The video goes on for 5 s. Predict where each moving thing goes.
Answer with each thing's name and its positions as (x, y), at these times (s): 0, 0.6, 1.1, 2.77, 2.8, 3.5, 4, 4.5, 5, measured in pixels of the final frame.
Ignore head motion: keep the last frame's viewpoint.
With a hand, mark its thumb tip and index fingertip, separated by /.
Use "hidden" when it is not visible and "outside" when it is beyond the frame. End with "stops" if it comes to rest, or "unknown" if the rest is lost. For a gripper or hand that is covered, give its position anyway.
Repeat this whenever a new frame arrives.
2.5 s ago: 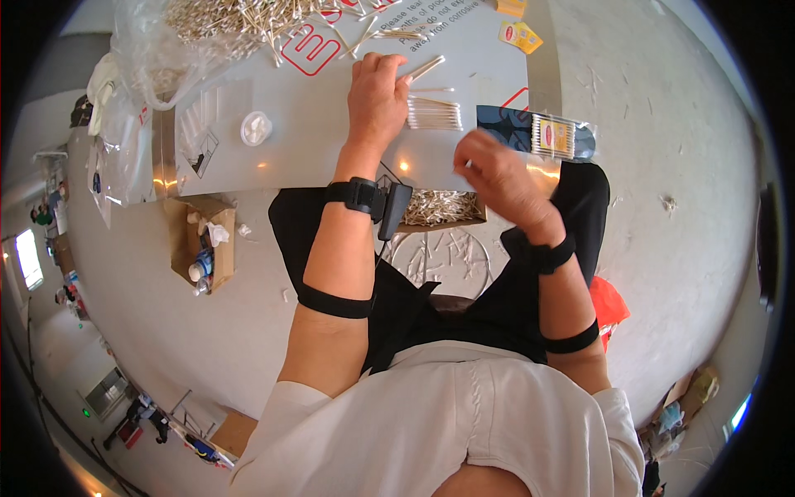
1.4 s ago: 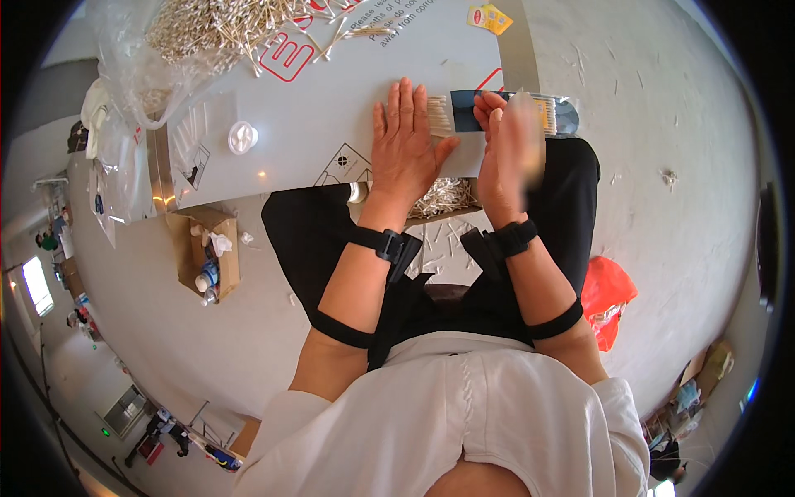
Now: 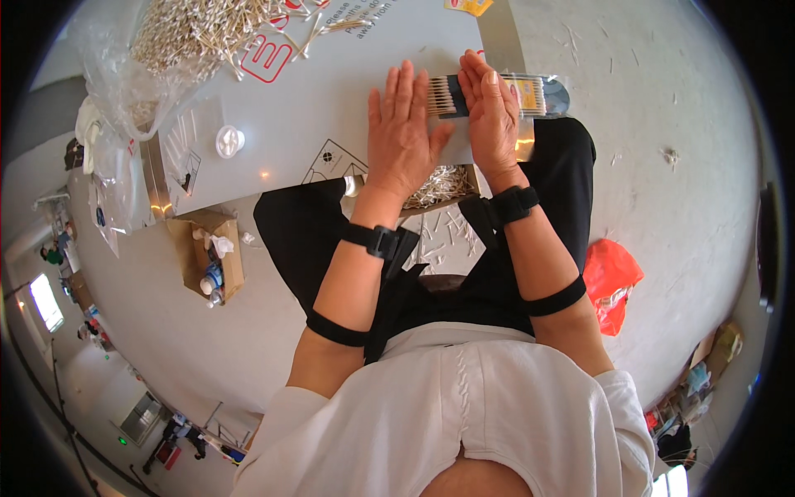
row of cotton swabs: (435, 96) (424, 99) (428, 101) (429, 98) (429, 98) (428, 98) (421, 99) stops
single cotton swab: hidden hidden hidden hidden hidden hidden hidden (429, 96) (403, 119)
left hand: (449, 121)/(418, 70) (418, 91)/(379, 55) (360, 74)/(361, 52) (401, 102)/(404, 96) (402, 103)/(404, 96) (381, 114)/(384, 99) (384, 115)/(385, 101) (384, 114)/(384, 101) (407, 124)/(406, 113)
right hand: (495, 72)/(469, 54) (482, 70)/(464, 50) (480, 66)/(462, 49) (460, 147)/(456, 142) (460, 147)/(456, 142) (447, 126)/(446, 117) (435, 98)/(438, 95) (440, 96)/(440, 92) (412, 120)/(413, 118)

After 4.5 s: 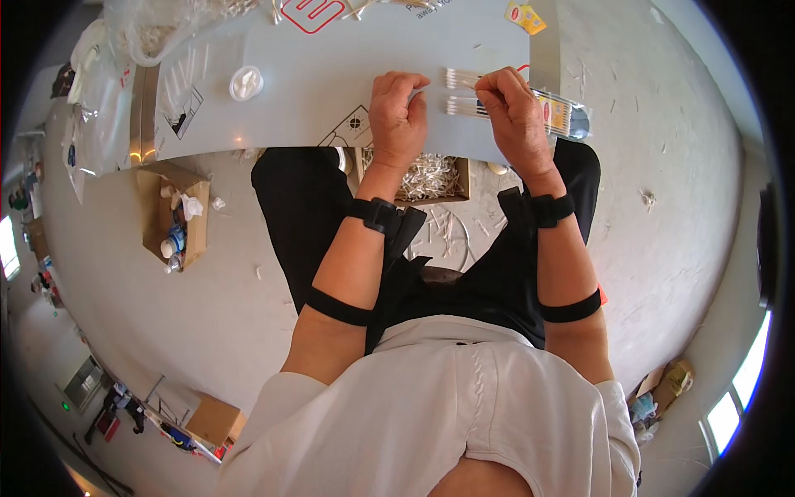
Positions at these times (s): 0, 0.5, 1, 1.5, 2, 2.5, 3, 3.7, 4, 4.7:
single cotton swab: (472, 92) (460, 104) (454, 111) (427, 178) hidden hidden hidden hidden hidden hidden
single cotton swab: hidden hidden hidden hidden (347, 9) (467, 98) (468, 99) hidden hidden hidden
left hand: (419, 97)/(425, 84) (465, 109)/(469, 99) (454, 115)/(453, 104) (361, 56)/(362, 57) (337, 22)/(338, 21) (443, 81)/(441, 80) (412, 89)/(414, 86) (425, 112)/(434, 79) (430, 112)/(436, 85) (442, 69)/(429, 41)
right hand: (482, 94)/(484, 91) (465, 108)/(464, 106) (460, 126)/(463, 125) (440, 178)/(442, 175) (439, 171)/(442, 169) (436, 167)/(437, 165) (469, 135)/(470, 133) (470, 125)/(479, 100) (472, 127)/(480, 101) (530, 92)/(521, 68)

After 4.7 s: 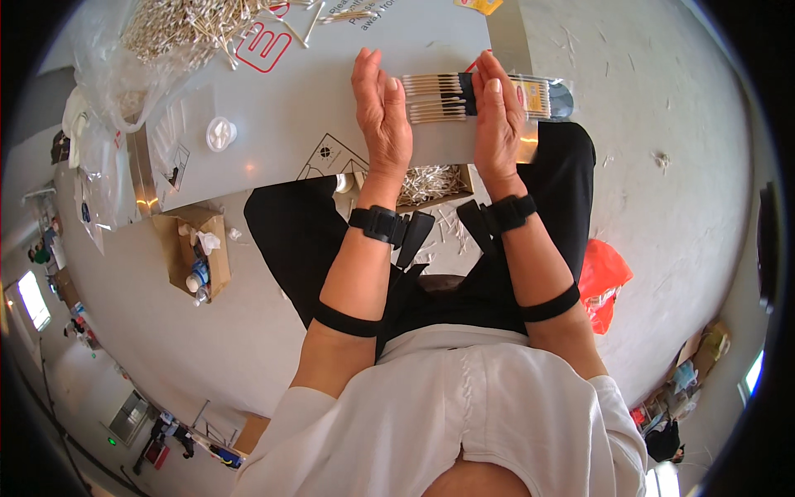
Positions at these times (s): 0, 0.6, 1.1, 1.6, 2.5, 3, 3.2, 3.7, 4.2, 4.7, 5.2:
dark blue patterned card strip: (471, 93) (471, 93) (483, 97) (477, 89) (498, 85) (493, 91) (489, 88) stops
left hand: (395, 79)/(380, 51) (377, 70)/(382, 49) (434, 94)/(405, 54) (398, 93)/(371, 61) (346, 87)/(358, 61) (430, 108)/(394, 62) (459, 120)/(437, 67) (460, 130)/(438, 71) (462, 129)/(436, 71) unknown
right hand: (497, 79)/(486, 54) (498, 70)/(477, 50) (493, 82)/(483, 65) (484, 103)/(486, 86) (529, 102)/(526, 89) (511, 106)/(506, 93) (500, 108)/(498, 98) (482, 109)/(481, 101) (476, 113)/(473, 111) stops

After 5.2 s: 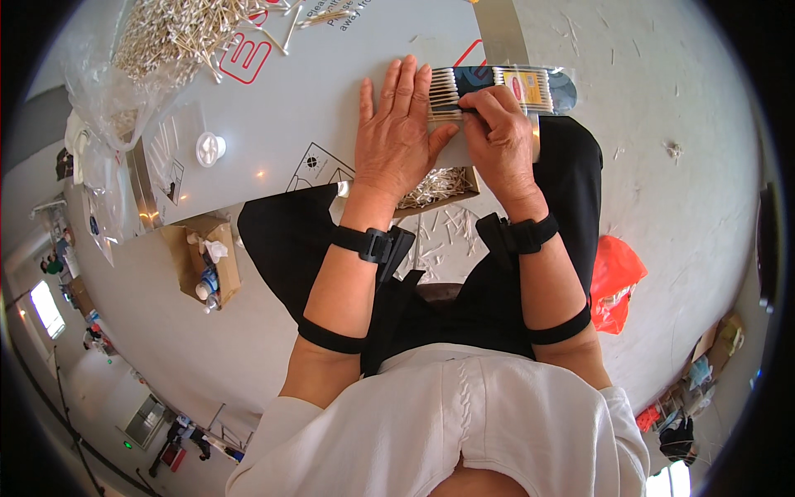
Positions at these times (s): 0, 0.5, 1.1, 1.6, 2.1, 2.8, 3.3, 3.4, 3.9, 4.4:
row of cotton swabs: (439, 94) (439, 94) (438, 94) (439, 96) (441, 94) (445, 104) (448, 111) (451, 108) (451, 107) (445, 101)
single cotton swab: hidden hidden hidden hidden hidden (365, 14) (360, 12) (366, 9) (365, 9) (428, 37)
right hand: (471, 115)/(464, 106) (467, 113)/(462, 101) (462, 107)/(458, 92) (456, 103)/(456, 85) (461, 110)/(457, 87) (367, 14)/(370, 7) (377, 9)/(373, 5) (380, 5)/outside (377, 2)/outside (435, 27)/(444, 25)

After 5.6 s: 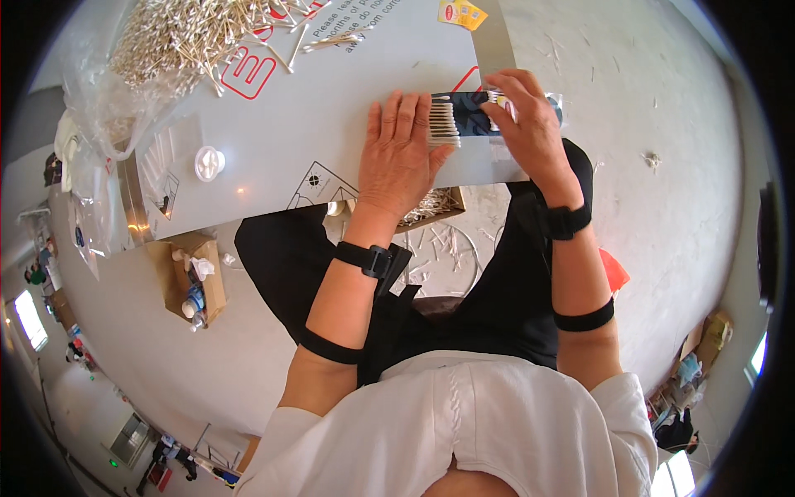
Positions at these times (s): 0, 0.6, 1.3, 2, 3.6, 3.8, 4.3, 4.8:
row of cotton swabs: (439, 122) (436, 115) (444, 114) (475, 110) stops
clear swab packet with yellow label: (514, 113) (534, 118) (519, 111) (517, 113) (504, 113) stops
left hand: (446, 147)/(426, 96) (443, 140)/(424, 92) (453, 139)/(430, 88) (491, 140)/(474, 85) (497, 129)/(469, 77) (500, 133)/(470, 76) (502, 127)/(475, 71) (461, 85)/(439, 56)
right hand: (486, 113)/(484, 84) (451, 137)/(452, 88) (489, 114)/(503, 103) (496, 127)/(517, 83) (519, 95)/(518, 102) stops

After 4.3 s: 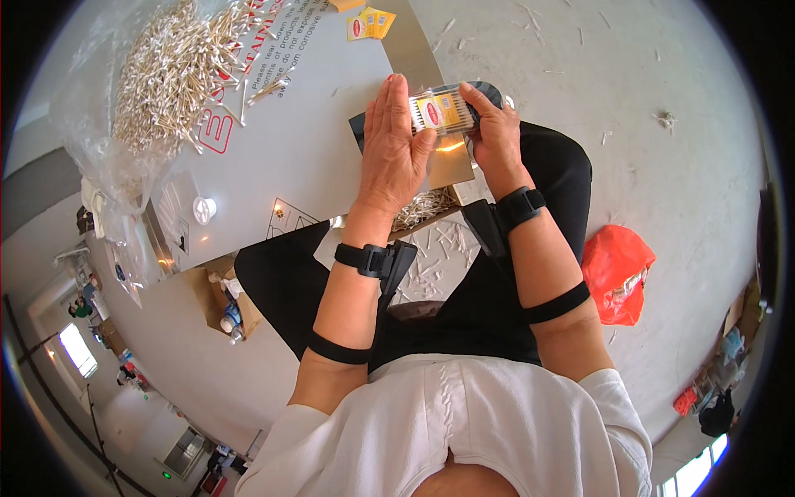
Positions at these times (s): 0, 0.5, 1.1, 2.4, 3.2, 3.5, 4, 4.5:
dark blue patterned card strip: (425, 114) (426, 117) (424, 119) (408, 122) stops
few loose cotton swabs: (270, 89) (270, 89) (270, 89) (326, 117) (323, 157) stops
small bunch of cotton swabs: hidden hidden hidden hidden hidden (219, 60) (256, 98) (259, 106)
left hand: (434, 128)/(396, 77) (363, 104)/(357, 75) (382, 95)/(380, 66) (326, 131)/(319, 129) (301, 107)/(283, 103) (258, 55)/(236, 69) (285, 109)/(278, 102) (300, 65)/(277, 73)
right hand: (464, 84)/(466, 90) (463, 85)/(463, 91) (463, 86)/(461, 92) (354, 153)/(340, 130) (351, 156)/(344, 144) stops

